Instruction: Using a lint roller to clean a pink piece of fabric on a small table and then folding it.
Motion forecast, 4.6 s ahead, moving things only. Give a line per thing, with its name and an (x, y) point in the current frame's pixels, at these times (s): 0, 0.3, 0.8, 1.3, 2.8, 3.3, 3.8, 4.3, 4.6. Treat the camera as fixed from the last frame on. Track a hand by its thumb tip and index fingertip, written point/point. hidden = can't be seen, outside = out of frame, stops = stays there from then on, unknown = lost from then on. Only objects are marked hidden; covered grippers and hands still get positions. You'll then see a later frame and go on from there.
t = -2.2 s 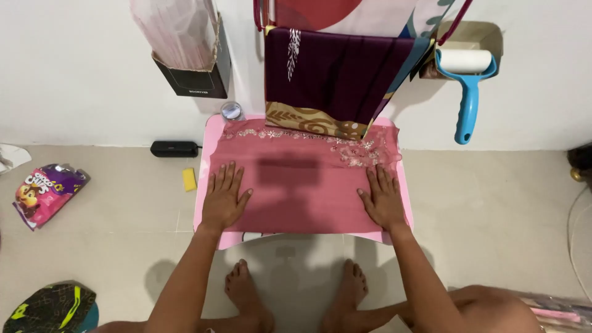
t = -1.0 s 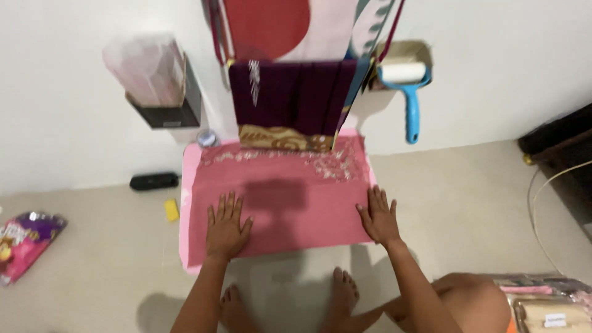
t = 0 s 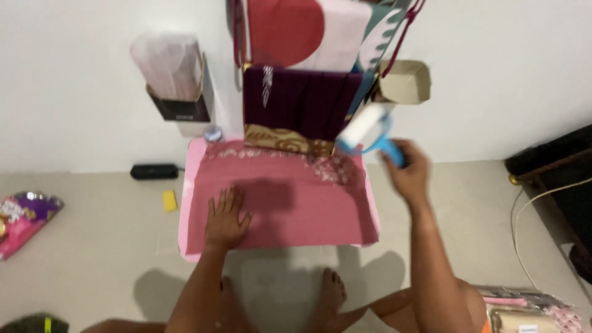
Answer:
blue lint roller: (376, 139) (285, 202) (364, 207) (290, 221) (238, 233) (211, 211) (190, 204) (255, 197) (331, 195)
left hand: (252, 212)/(242, 190) (250, 213)/(241, 192) (250, 213)/(241, 192) (233, 217)/(221, 198) (290, 292)/(289, 288) (271, 264)/(269, 246) (273, 254)/(267, 243) (219, 215)/(215, 202) (218, 216)/(214, 203)
right hand: (383, 153)/(391, 141) (291, 207)/(289, 196) (374, 212)/(371, 202) (299, 226)/(292, 214) (242, 240)/(239, 226) (219, 217)/(210, 205) (198, 207)/(189, 197) (261, 202)/(257, 191) (340, 200)/(337, 189)

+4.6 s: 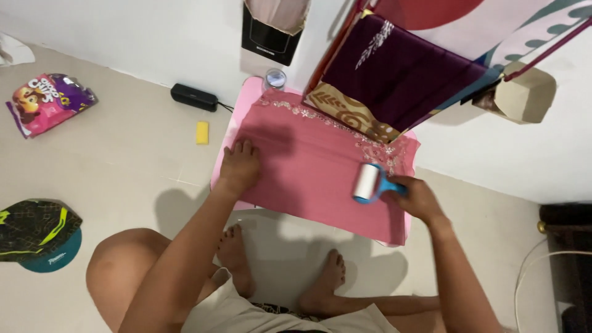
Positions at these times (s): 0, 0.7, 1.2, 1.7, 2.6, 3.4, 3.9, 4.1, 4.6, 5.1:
pink embroidered fabric: (319, 165) (319, 165) (319, 165) (319, 165) (319, 165) (319, 165) (319, 176) (318, 176) (320, 175) (322, 192)
blue lint roller: (378, 185) (301, 192) (390, 220) (342, 201) (533, 107) (509, 125) stops
left hand: (256, 166)/(254, 151) (249, 169)/(248, 161) (247, 174)/(250, 161) (246, 171)/(244, 164) (243, 172)/(240, 160) (258, 174)/(252, 153) (276, 103)/(263, 84) (271, 102)/(258, 84) (265, 117)/(263, 110) (255, 153)/(255, 151)
right hand: (389, 193)/(388, 181) (310, 201)/(307, 185) (401, 230)/(401, 217) (347, 210)/(347, 194) (531, 131)/(540, 121) (396, 211)/(406, 205) (387, 153)/(401, 132) (386, 149)/(394, 137) (392, 163)/(395, 152) (405, 208)/(408, 207)

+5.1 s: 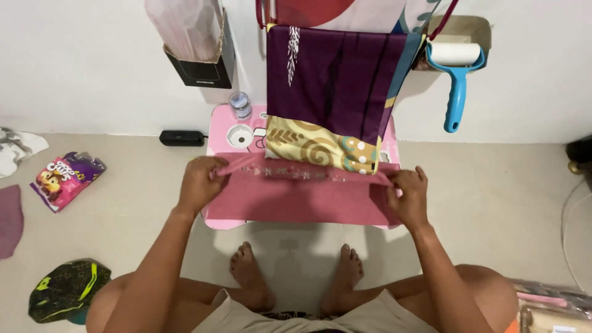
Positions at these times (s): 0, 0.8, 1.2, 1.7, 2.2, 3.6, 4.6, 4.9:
blue lint roller: (457, 76) (457, 76) (457, 76) (457, 76) (457, 76) (462, 70) (339, 168) (393, 176)
left hand: (227, 172)/(227, 170) (217, 206)/(220, 201) (211, 212)/(208, 212) (212, 214)/(209, 214) (259, 185)/(244, 164) (242, 182)/(225, 164) stops
right hand: (389, 186)/(390, 184) (379, 217)/(380, 218) (383, 219)/(383, 219) (388, 218)/(385, 213) (349, 181)/(358, 165) (461, 85)/(462, 81) (349, 171)/(346, 165) (406, 180)/(402, 173)

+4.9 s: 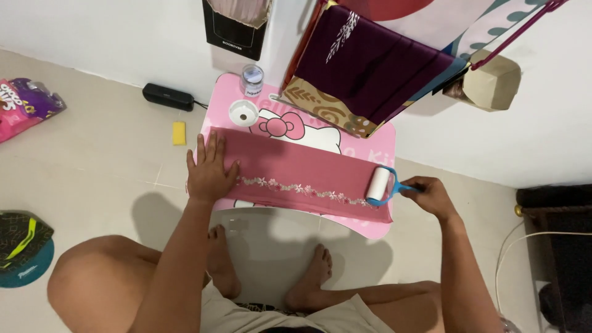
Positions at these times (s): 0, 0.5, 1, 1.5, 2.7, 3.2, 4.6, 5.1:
blue lint roller: (390, 187) (292, 191) (356, 183) (339, 166) (377, 199) (326, 197) (402, 172) (284, 162)
left hand: (237, 161)/(224, 137) (236, 163)/(222, 138) (234, 163)/(222, 136) (237, 163)/(221, 136) (235, 165)/(220, 140) (235, 164)/(221, 139) (266, 174)/(239, 128) (332, 193)/(319, 184)
right hand: (402, 194)/(400, 186) (301, 198)/(298, 185) (369, 188)/(371, 186) (348, 169)/(347, 166) (388, 205)/(389, 199) (337, 202)/(336, 195) (415, 184)/(418, 173) (294, 165)/(290, 155)

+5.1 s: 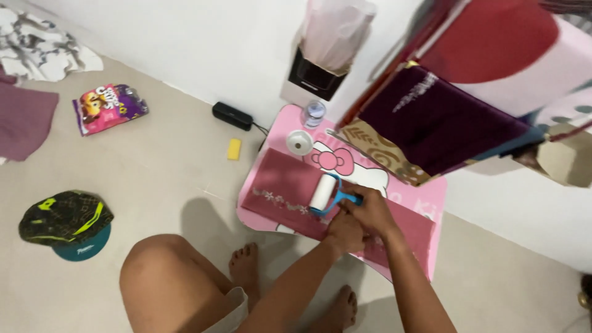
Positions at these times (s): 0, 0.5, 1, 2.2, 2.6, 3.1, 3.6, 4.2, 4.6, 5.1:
blue lint roller: (333, 196) (269, 166) (272, 205) (305, 173) (307, 174) (342, 167) (406, 212) (330, 216) (419, 257) (512, 225)
left hand: (374, 235)/(361, 223) (379, 239)/(377, 207) (374, 240)/(371, 207) (372, 240)/(366, 217) (372, 240)/(367, 210) (334, 206)/(331, 187) (299, 190)/(295, 164) (298, 190)/(295, 164) (299, 190)/(294, 164) (296, 188)/(292, 159)
right hand: (344, 201)/(341, 191) (279, 173)/(276, 160) (280, 216)/(280, 202) (312, 179)/(310, 167) (314, 182)/(313, 169) (352, 175)/(353, 164) (418, 220)/(416, 210) (342, 221)/(343, 210) (428, 270)/(426, 260) (512, 256)/(529, 238)

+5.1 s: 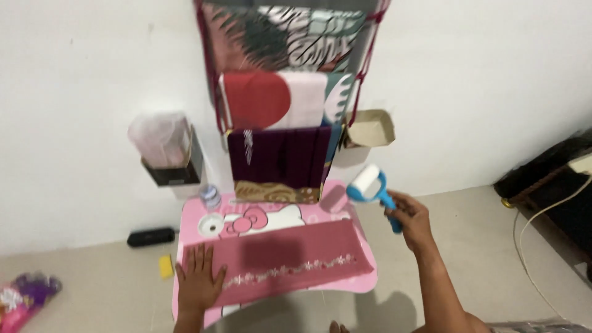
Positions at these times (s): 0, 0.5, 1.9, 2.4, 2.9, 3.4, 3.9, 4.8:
pink embroidered fabric: (276, 261) (276, 261) (283, 291) (285, 270) (273, 258) stops
blue lint roller: (376, 191) (374, 140) (377, 149) (377, 149) (377, 149) (377, 149) (374, 146) (268, 237)
left hand: (224, 265)/(208, 243) (224, 275)/(209, 249) outside/(201, 316) (183, 260)/(179, 262) (226, 268)/(211, 252) (217, 265)/(199, 250) (213, 269)/(194, 249) (214, 270)/(197, 254)
right hand: (387, 213)/(387, 193) (380, 157)/(385, 143) (366, 295)/(359, 285) (357, 234)/(362, 223) (320, 255)/(327, 236) (342, 238)/(353, 223) (382, 155)/(385, 152) (277, 240)/(275, 234)

